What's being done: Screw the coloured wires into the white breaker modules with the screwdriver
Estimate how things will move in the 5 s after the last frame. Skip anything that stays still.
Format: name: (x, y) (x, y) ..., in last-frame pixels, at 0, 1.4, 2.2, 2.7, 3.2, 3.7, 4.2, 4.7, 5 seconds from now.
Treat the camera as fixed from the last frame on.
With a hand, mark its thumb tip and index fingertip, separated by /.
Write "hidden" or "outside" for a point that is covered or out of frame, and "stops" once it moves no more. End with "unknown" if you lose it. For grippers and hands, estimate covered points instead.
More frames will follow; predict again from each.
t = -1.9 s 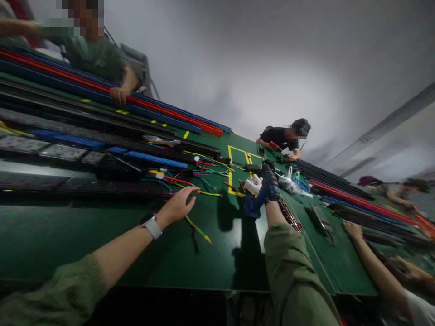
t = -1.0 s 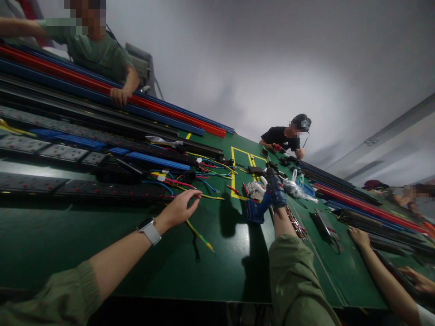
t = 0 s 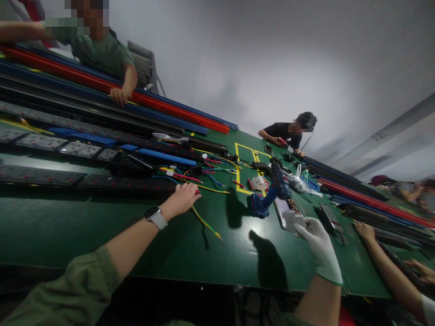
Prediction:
blue cordless screwdriver: (274, 188) (274, 188) (274, 188) (276, 188) (266, 225) (241, 236) stops
white breaker module: (294, 221) (210, 192) stops
right hand: (295, 219)/(300, 220) (216, 194)/(211, 186) (212, 197)/(208, 187) (270, 195)/(279, 187) (253, 224)/(251, 217) (230, 245)/(228, 234) (227, 246)/(232, 246) (227, 244)/(227, 238) (227, 244)/(229, 243)

